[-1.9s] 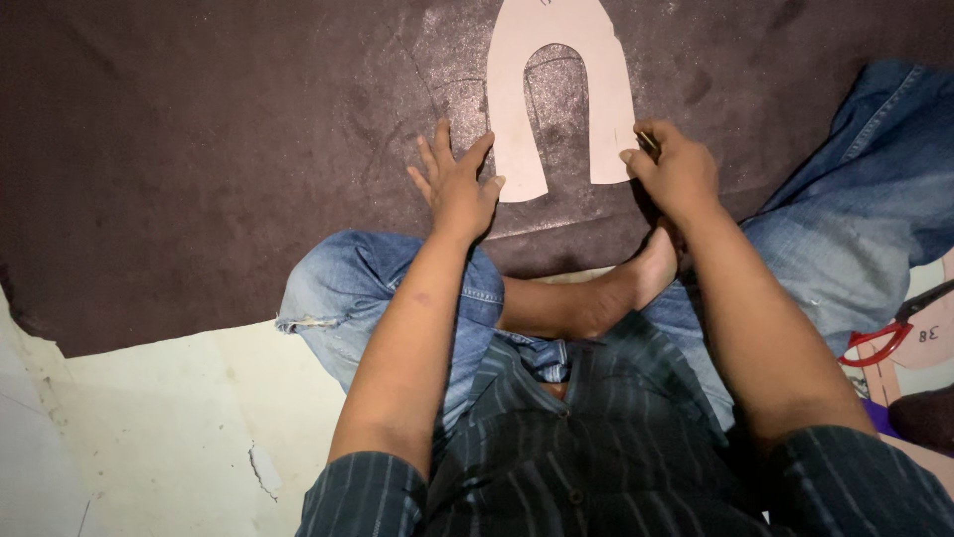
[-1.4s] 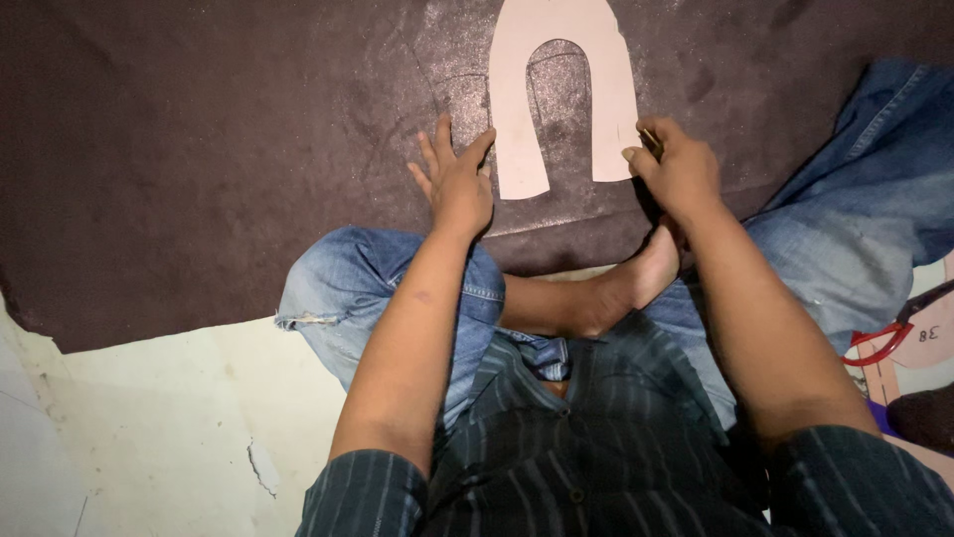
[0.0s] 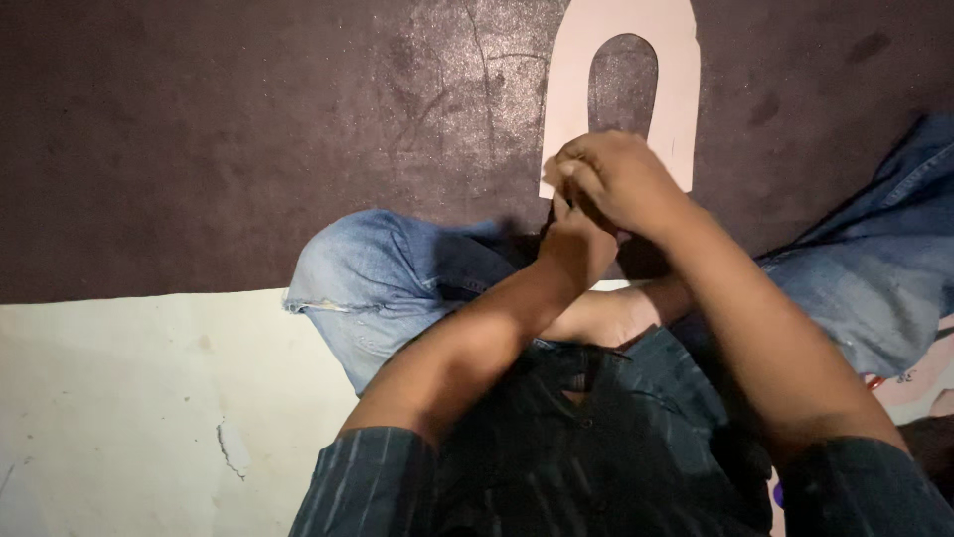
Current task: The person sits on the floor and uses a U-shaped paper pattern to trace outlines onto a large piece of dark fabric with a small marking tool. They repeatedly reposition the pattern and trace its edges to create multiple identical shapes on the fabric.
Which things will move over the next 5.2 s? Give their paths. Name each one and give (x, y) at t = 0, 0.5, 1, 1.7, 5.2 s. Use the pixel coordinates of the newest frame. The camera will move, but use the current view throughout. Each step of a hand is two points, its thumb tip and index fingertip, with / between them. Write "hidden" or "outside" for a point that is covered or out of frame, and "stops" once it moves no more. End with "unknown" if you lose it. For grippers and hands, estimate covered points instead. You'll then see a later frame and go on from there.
U-shaped pale pink paper pattern: (626, 19) (624, 19) (624, 20) (626, 17) outside
small thin marking tool: (559, 167) (538, 185) (542, 183) (543, 115) (552, 30)
left hand: (622, 240)/(613, 192) (619, 222)/(611, 188) (615, 232)/(601, 201) (611, 210)/(593, 202) (578, 137)/(580, 106)
right hand: (565, 165)/(562, 165) (540, 187)/(538, 181) (549, 187)/(543, 184) (566, 129)/(566, 134) (571, 27)/(569, 27)

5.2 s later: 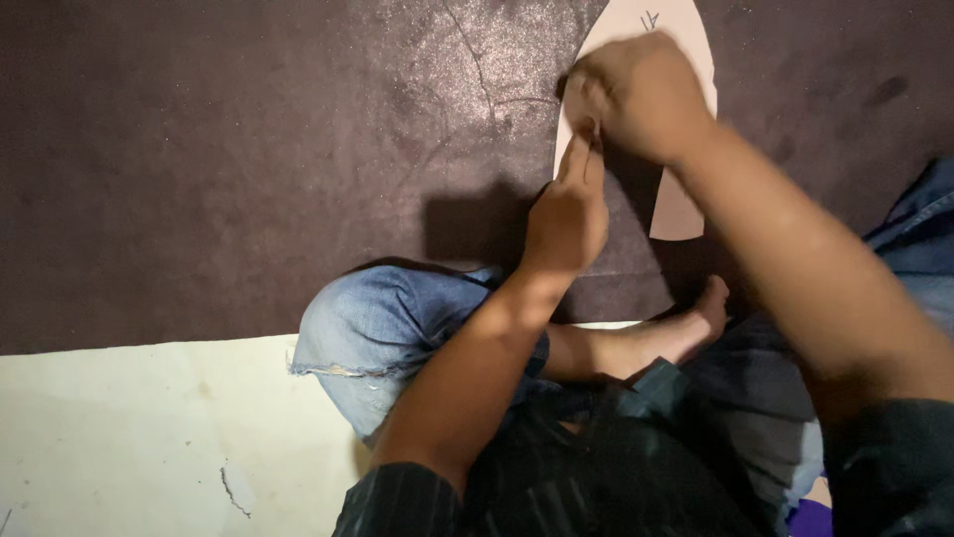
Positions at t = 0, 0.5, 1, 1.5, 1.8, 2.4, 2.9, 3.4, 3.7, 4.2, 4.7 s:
U-shaped pale pink paper pattern: (662, 27) (637, 60) (642, 61) (652, 66) (654, 66) (662, 67) (660, 50) (653, 47) stops
small thin marking tool: (568, 84) (629, 117) (685, 148) (738, 176) (736, 173) (728, 182) (762, 58) outside outside (746, 39) (756, 137)
left hand: (593, 190)/(595, 158) (586, 194)/(593, 141) (590, 186)/(596, 135) (561, 208)/(552, 141) (562, 212)/(564, 149) (565, 166)/(615, 114) (615, 125)/(700, 78) (605, 133)/(692, 85) (606, 133)/(691, 83) (609, 125)/(693, 83) (607, 123)/(692, 84)

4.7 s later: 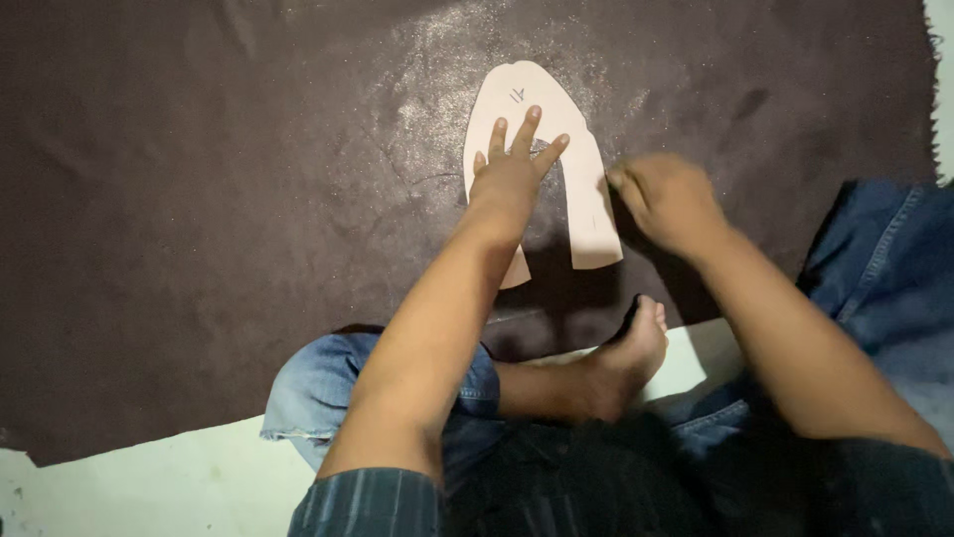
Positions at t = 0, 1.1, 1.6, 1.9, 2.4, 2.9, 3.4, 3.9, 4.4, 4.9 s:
small thin marking tool: (614, 175) (596, 237) (610, 151) (618, 213) (640, 267) (616, 189) (646, 273) (643, 271) (622, 277) (597, 286)
left hand: (503, 185)/(568, 138) (571, 245)/(563, 135) (576, 248)/(565, 136) stops
right hand: (615, 177)/(615, 170) (606, 229)/(602, 226) (614, 157)/(611, 156) (617, 209)/(624, 214) (640, 265)/(636, 258) (612, 197)/(622, 200) (638, 268)/(635, 265) (637, 278)/(633, 270) (620, 285)/(618, 277) (602, 294)/(602, 284)

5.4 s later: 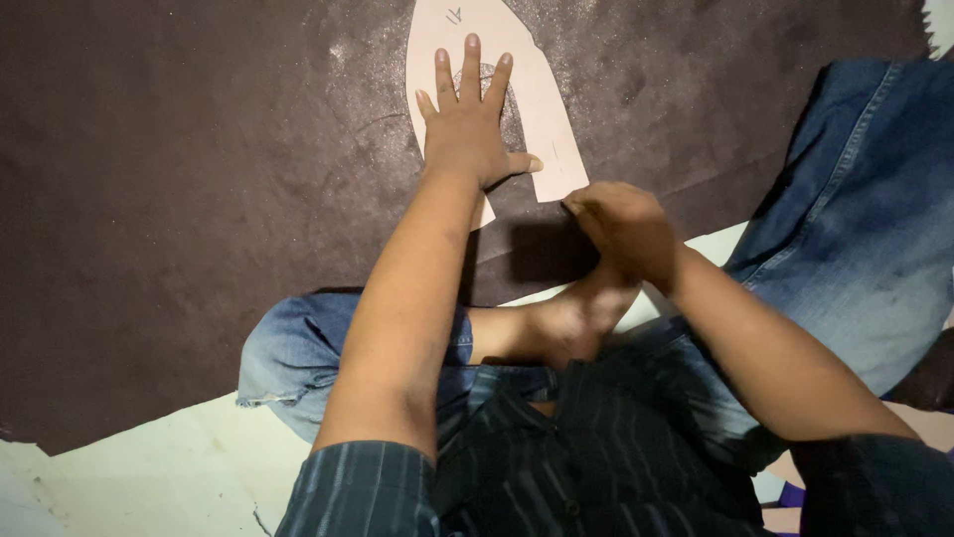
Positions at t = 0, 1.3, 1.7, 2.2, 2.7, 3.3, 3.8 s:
U-shaped pale pink paper pattern: (465, 46) (462, 48) (460, 52) (452, 56) stops
small thin marking tool: (571, 203) (536, 195) (564, 190) (535, 205) (531, 199) (520, 105) (527, 166)
left hand: (535, 176)/(504, 52) (529, 164)/(502, 55) (492, 161)/(446, 78) (455, 229)/(427, 149) (451, 238)/(426, 145) (450, 230)/(424, 140) (452, 228)/(425, 139)
right hand: (580, 204)/(578, 197) (542, 204)/(541, 198) (575, 198)/(566, 187) (539, 203)/(539, 199) (535, 194)/(533, 193) (521, 100)/(523, 94) (532, 160)/(534, 156)

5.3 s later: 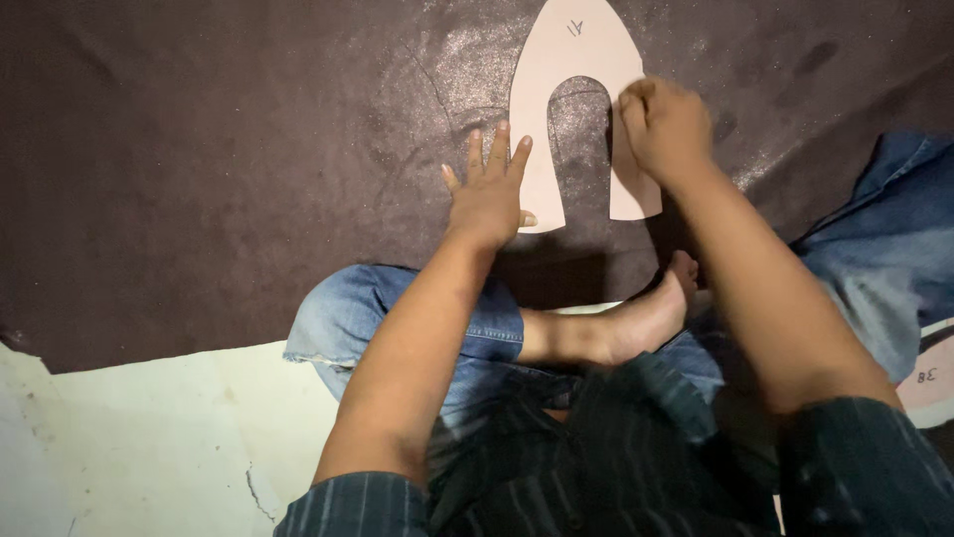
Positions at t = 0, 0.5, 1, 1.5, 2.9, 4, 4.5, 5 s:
small thin marking tool: (625, 94) (603, 55) (572, 75) (563, 83) (574, 227) (577, 237) (559, 236) (538, 245)
right hand: (628, 93)/(626, 94) (595, 57)/(595, 52) (575, 72)/(574, 69) (573, 76)/(566, 73) (576, 227)/(575, 220) (581, 243)/(577, 234) (561, 243)/(555, 236) (544, 249)/(537, 241)

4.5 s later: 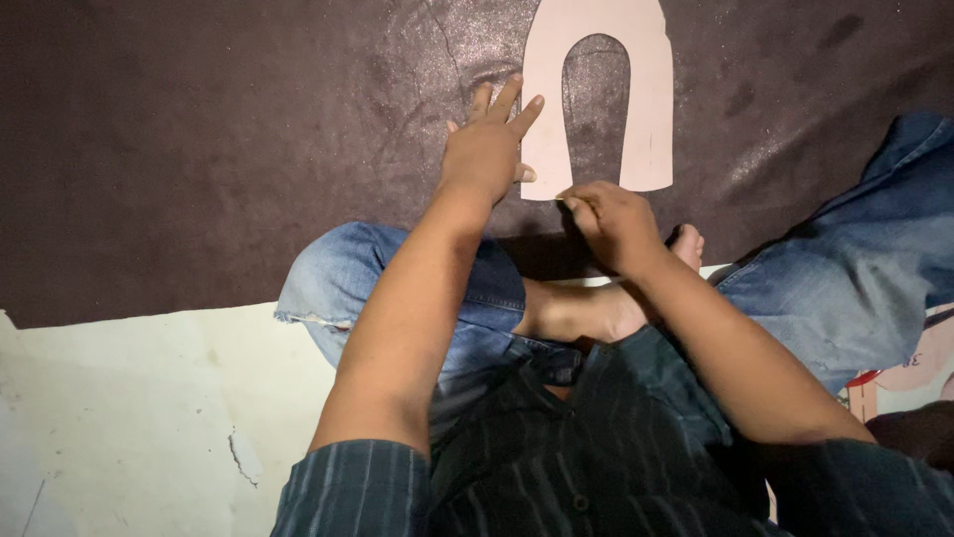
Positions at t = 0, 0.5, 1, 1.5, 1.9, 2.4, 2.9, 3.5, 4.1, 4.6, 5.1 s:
small thin marking tool: (565, 198) (542, 206) (559, 207) (540, 205) (583, 196) (585, 196) (547, 207) (566, 107) (534, 156) (520, 143) outside
left hand: (523, 182)/(543, 100) (524, 182)/(543, 101) (525, 184)/(543, 100) (527, 183)/(544, 100) (527, 184)/(544, 100) (528, 184)/(545, 100) (526, 183)/(543, 100) (527, 181)/(543, 100) (588, 195)/(554, 167) (577, 188)/(545, 155) (574, 192)/(545, 144)
right hand: (567, 205)/(561, 198) (549, 211)/(542, 202) (564, 211)/(558, 202) (549, 213)/(545, 204) (589, 200)/(586, 192) (583, 203)/(577, 196) (555, 210)/(551, 202) (568, 110)/(571, 107) (545, 150)/(536, 149) (527, 142)/(524, 142) outside

